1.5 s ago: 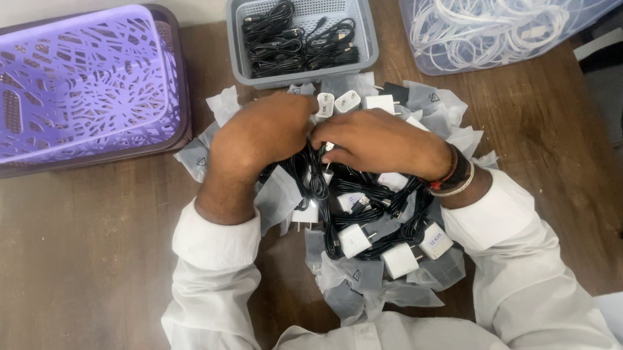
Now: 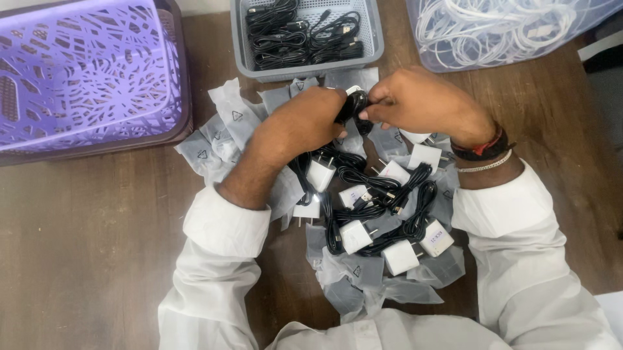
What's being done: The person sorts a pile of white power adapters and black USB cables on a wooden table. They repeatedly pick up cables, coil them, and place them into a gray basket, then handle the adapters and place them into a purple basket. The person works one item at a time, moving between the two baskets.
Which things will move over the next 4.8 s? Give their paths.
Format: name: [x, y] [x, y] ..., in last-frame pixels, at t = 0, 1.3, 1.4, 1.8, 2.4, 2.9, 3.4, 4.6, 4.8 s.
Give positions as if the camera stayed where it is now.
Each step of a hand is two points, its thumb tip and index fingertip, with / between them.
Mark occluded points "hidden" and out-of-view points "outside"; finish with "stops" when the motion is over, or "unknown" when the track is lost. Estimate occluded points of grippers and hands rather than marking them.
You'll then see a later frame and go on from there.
coiled black USB cable bundle: [356, 109] outside outside outside outside outside hidden outside outside
coiled black USB cable bundle: hidden hidden hidden hidden hidden hidden hidden [359, 111] [360, 86]
left hand: [345, 134]/[340, 111] outside outside [316, 1]/outside [312, 7]/outside [310, 5]/[312, 2] [330, 10]/[340, 4] [345, 93]/[356, 81] [337, 79]/[358, 63]
right hand: [363, 113]/[367, 113] outside [342, 5]/outside outside outside [360, 8]/outside [387, 66]/[376, 45] [363, 106]/[357, 97] [364, 96]/[371, 95]

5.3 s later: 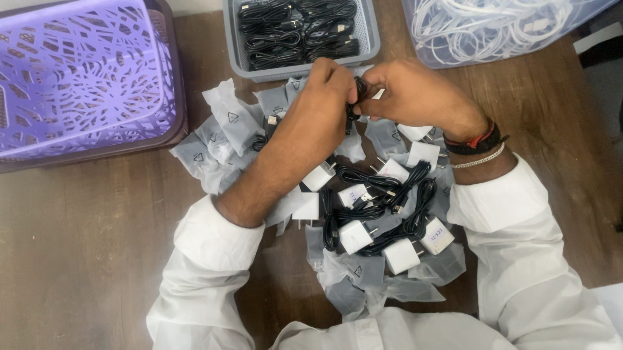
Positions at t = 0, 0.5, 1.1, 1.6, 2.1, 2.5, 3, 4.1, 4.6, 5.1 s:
coiled black USB cable bundle: [356, 97] [352, 98] [353, 96] [357, 60] [358, 36] [343, 38] [338, 39] [333, 42] stops
left hand: [338, 104]/[349, 88] [345, 115]/[347, 85] [368, 109]/[357, 86] [346, 78]/[352, 53] [338, 60]/[344, 20] [339, 53]/[332, 25] [337, 63]/[327, 48] [330, 71]/[324, 63] [279, 126]/[262, 116] [302, 136]/[298, 114]
right hand: [360, 108]/[356, 102] [363, 115]/[362, 106] [363, 106]/[365, 92] [364, 83]/[360, 32] [356, 56]/[353, 17] [350, 47]/[343, 26] [355, 43]/[352, 32] [350, 74]/[343, 34] [355, 81]/[348, 48] [341, 135]/[322, 114]

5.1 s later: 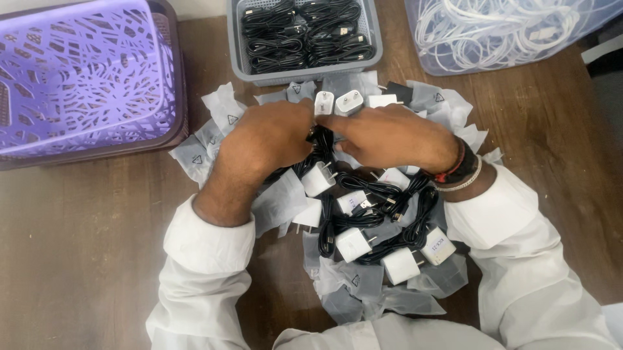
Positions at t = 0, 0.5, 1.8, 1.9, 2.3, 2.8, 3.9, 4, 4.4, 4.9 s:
coiled black USB cable bundle: [322, 144] [325, 149] [351, 116] [353, 117] [348, 54] [339, 31] [341, 27] [340, 32] [340, 33] [331, 32]
left hand: [302, 145]/[298, 122] [301, 157]/[297, 149] [338, 136]/[334, 106] [338, 140]/[336, 111] [341, 82]/[319, 65] [358, 53]/outside [320, 31]/[321, 22] [314, 33]/[319, 29] [321, 39]/[315, 36] [307, 125]/[299, 113]
right hand: [341, 145]/[323, 123] [342, 161]/[333, 143] [361, 127]/[344, 103] [359, 130]/[344, 108] [357, 72]/[352, 35] [357, 49]/[357, 12] [358, 32]/[354, 22] [362, 30]/[357, 22] [370, 37]/[348, 27] [374, 78]/[359, 55]

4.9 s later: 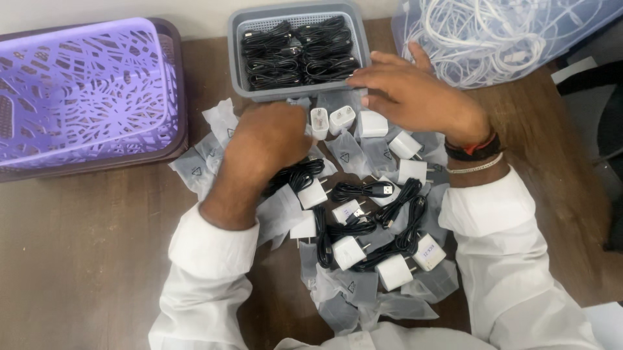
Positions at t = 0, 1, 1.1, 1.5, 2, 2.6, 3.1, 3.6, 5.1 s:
coiled black USB cable bundle: hidden [333, 107] [333, 99] [342, 125] [350, 127] [358, 125] [356, 120] [352, 113] [275, 75]
left hand: [304, 141]/[296, 129] [341, 111]/[324, 98] [345, 102]/[324, 89] [328, 145]/[320, 127] [333, 148]/[330, 128] [353, 140]/[342, 121] [346, 139]/[337, 119] [349, 127]/[339, 111] [294, 89]/[257, 68]
right hand: [367, 97]/[353, 76] [338, 147]/[340, 134] [340, 131]/[335, 118] [349, 138]/[349, 121] [356, 141]/[353, 131] [364, 138]/[361, 131] [354, 139]/[351, 132] [357, 128]/[355, 111] [291, 74]/[280, 68]

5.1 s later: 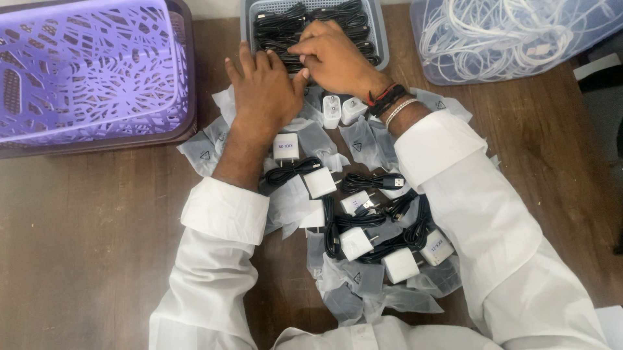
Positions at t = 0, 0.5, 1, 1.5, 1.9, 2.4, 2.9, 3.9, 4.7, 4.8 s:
coiled black USB cable bundle: [370, 182] [370, 182] [358, 181] [362, 116] [370, 108] [374, 112] [383, 102] [369, 113] [357, 93] [347, 79]
left hand: [305, 75]/[268, 52] [293, 83]/[274, 37] [306, 173]/[309, 163] [341, 124]/[346, 112] [364, 129]/[360, 102] [370, 133]/[361, 113] [365, 127]/[356, 109] [362, 132]/[354, 115] [369, 105]/[356, 78] [360, 93]/[342, 58]
right hand: [304, 59]/[292, 53] [315, 109]/[303, 62] [368, 194]/[378, 178] [373, 136]/[374, 119] [368, 131]/[374, 119] [376, 129]/[376, 118] [397, 104]/[389, 94] [380, 126]/[374, 111] [366, 108]/[365, 93] [359, 98]/[362, 86]

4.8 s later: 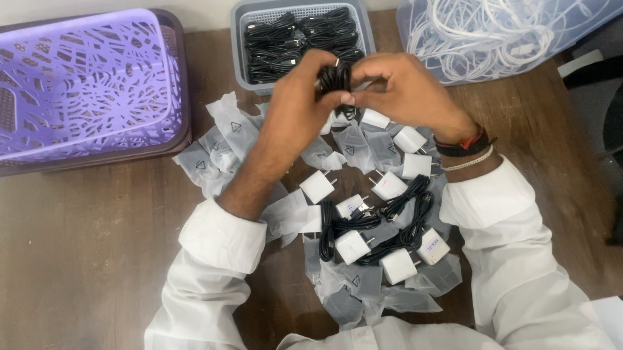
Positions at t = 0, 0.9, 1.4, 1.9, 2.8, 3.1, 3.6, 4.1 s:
coiled black USB cable bundle: [336, 85] [296, 39] [292, 39] [292, 36] [300, 38] [299, 44] [279, 42] [279, 42]
coiled black USB cable bundle: [326, 231] [326, 231] [326, 231] [326, 231] [326, 231] [326, 231] [326, 231] [360, 187]
left hand: [349, 98]/[330, 65] [281, 50]/[288, 27] [265, 45]/[271, 39] [269, 44]/[267, 39] [283, 48]/[287, 18] [281, 55]/[285, 18] [315, 201]/[339, 195] [344, 197]/[331, 189]
right hand: [349, 102]/[351, 91] [315, 52]/[307, 51] [313, 46]/[303, 23] [314, 54]/[296, 24] [315, 46]/[296, 23] [324, 55]/[298, 48] [396, 197]/[368, 177] [397, 203]/[388, 194]

